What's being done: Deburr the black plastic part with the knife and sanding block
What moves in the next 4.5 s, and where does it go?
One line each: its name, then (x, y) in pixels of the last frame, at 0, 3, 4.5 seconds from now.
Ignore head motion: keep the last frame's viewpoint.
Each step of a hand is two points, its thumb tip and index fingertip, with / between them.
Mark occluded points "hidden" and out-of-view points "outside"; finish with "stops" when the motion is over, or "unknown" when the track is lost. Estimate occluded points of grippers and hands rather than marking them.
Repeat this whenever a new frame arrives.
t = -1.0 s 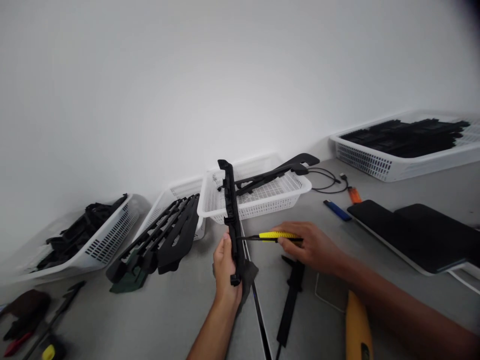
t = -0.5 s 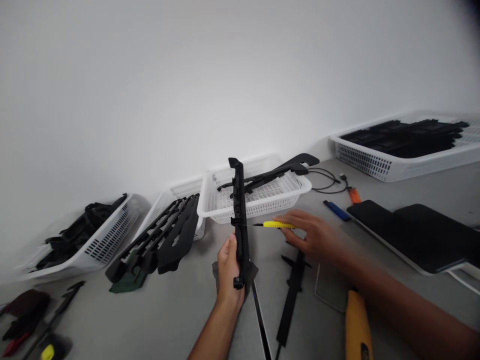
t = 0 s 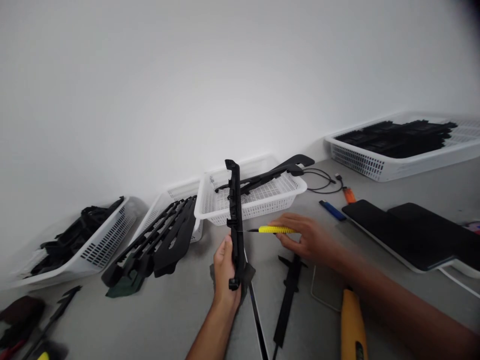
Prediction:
yellow utility knife: (274, 230) (270, 230) (269, 238)
right hand: (278, 234)/(265, 228) (276, 234)/(265, 228) (273, 244)/(265, 240)

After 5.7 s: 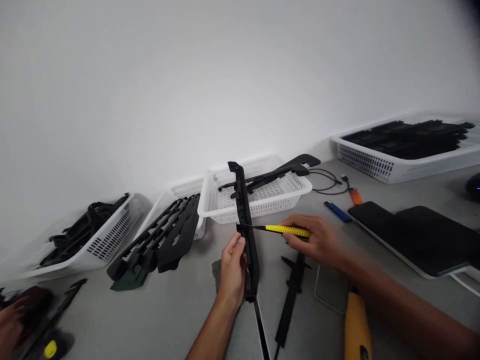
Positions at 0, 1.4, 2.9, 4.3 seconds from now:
long black plastic part: (246, 228) (243, 229) (245, 246) (245, 248)
yellow utility knife: (281, 229) (280, 226) (270, 227) (267, 228)
right hand: (284, 234)/(279, 233) (283, 231)/(278, 232) (278, 232)/(278, 234) (274, 232)/(276, 232)

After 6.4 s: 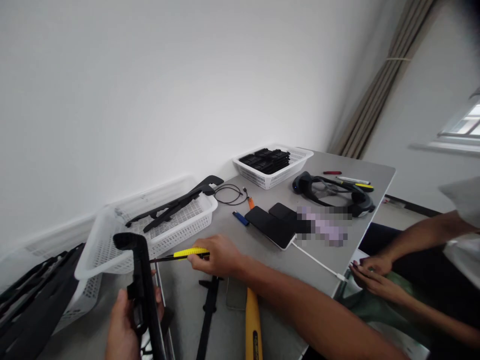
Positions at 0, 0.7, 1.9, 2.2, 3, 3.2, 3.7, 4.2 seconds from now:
long black plastic part: (148, 312) (155, 340) (161, 358) outside outside outside (161, 354) (163, 355)
yellow utility knife: (185, 254) (186, 263) (191, 268) (195, 270) (192, 266) (196, 267) (191, 264) (196, 265)
left hand: (133, 282)/(150, 278) (138, 292)/(159, 297) (137, 297)/(158, 298) (133, 301)/(156, 305) (131, 301)/(155, 291) (131, 300)/(154, 293) (142, 294)/(157, 293) (147, 296)/(160, 289)
right hand: (189, 259)/(194, 258) (186, 265)/(191, 267) (187, 275)/(196, 273) (196, 277)/(192, 271) (192, 280)/(193, 269) (194, 281)/(195, 270) (202, 273)/(187, 267) (195, 272)/(194, 272)

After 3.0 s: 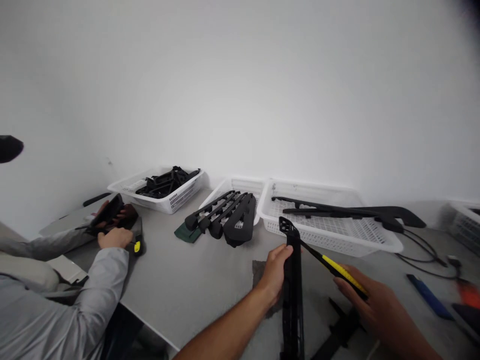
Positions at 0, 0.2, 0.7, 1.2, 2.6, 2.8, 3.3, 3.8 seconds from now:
long black plastic part: (293, 298) (293, 299) (298, 299) (299, 301) (302, 305) (302, 305) (305, 308) (308, 311)
yellow utility knife: (334, 267) (339, 272) (338, 265) (344, 271) (347, 269) (344, 270) (349, 267) (349, 270)
left hand: (293, 246)/(302, 254) (292, 245)/(301, 255) (298, 248)/(303, 257) (302, 253)/(306, 257) (312, 256)/(315, 268) (315, 258)/(316, 269) (319, 262)/(321, 275) (324, 267)/(323, 280)
right hand: (334, 279)/(329, 269) (336, 282)/(333, 272) (352, 285)/(330, 263) (344, 277)/(336, 274) (351, 278)/(338, 271) (350, 278)/(337, 271) (353, 274)/(342, 269) (353, 277)/(341, 270)

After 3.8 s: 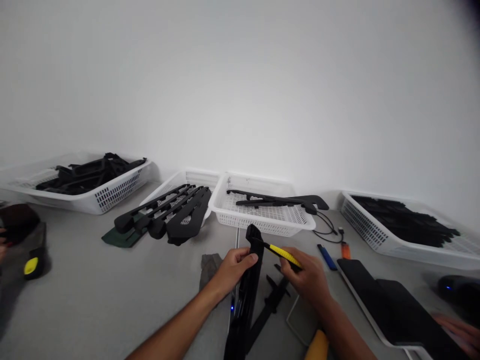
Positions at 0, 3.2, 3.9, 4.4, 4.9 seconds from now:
long black plastic part: (245, 298) (229, 353) outside outside (239, 327)
yellow utility knife: (281, 252) (275, 329) (280, 322) (276, 303) (275, 302)
left hand: (260, 255)/(260, 265) (21, 222)/outside (12, 209)/(45, 209) (138, 349)/(165, 318) (237, 358)/(240, 330)
right hand: (282, 258)/(275, 253) (274, 347)/(270, 330) (279, 340)/(271, 317) (274, 322)/(272, 298) (275, 314)/(269, 293)

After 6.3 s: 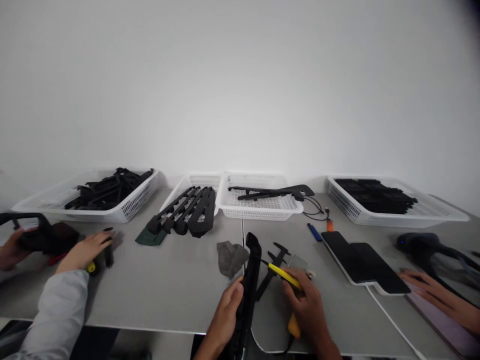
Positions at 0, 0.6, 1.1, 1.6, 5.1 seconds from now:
long black plastic part: (248, 300) (246, 298) (249, 290) (248, 291) (253, 286)

